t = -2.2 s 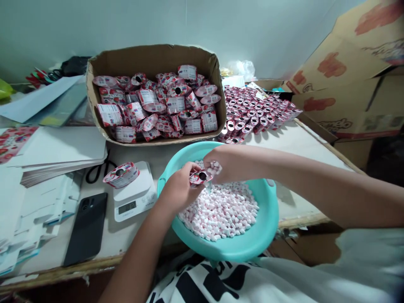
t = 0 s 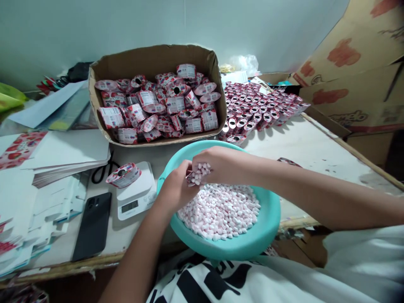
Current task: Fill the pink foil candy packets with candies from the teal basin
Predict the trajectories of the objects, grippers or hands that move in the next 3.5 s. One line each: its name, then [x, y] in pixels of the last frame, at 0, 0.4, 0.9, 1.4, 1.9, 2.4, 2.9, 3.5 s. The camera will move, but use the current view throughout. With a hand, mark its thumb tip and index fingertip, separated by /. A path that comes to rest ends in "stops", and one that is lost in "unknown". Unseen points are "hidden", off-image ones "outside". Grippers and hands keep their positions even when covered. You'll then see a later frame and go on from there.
handful of pale pink candies: [201, 173] [204, 177] [208, 183] [211, 188] hidden hidden hidden hidden
left hand: [202, 181]/[198, 172] [198, 178]/[193, 167] [198, 178]/[194, 167] [196, 182]/[197, 170] [198, 181]/[197, 170] [200, 182]/[197, 171] [197, 178]/[194, 165] [195, 174]/[191, 163]
right hand: [204, 177]/[198, 176] [216, 211]/[205, 195] [229, 233]/[203, 223] [217, 192]/[208, 197] [205, 170]/[203, 170] [199, 174]/[195, 179] [200, 179]/[194, 176] [196, 184]/[185, 174]

